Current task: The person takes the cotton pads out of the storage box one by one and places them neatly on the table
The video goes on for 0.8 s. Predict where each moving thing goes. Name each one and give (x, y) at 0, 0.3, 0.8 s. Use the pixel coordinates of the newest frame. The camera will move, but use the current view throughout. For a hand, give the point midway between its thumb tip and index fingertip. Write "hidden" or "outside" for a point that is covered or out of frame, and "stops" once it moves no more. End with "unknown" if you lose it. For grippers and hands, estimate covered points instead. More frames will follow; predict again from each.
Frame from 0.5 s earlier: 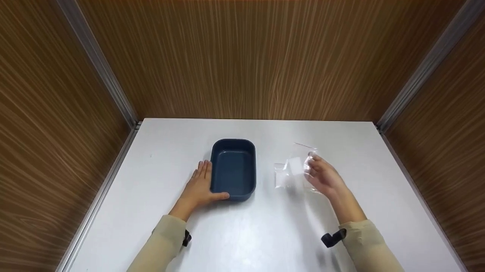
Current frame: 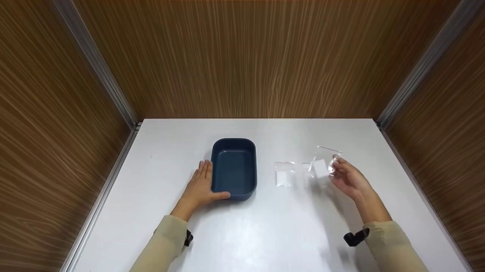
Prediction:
clear zip bag with white cotton pad: (323, 164) (334, 168) (343, 173)
right hand: (337, 158) (346, 162) (353, 165)

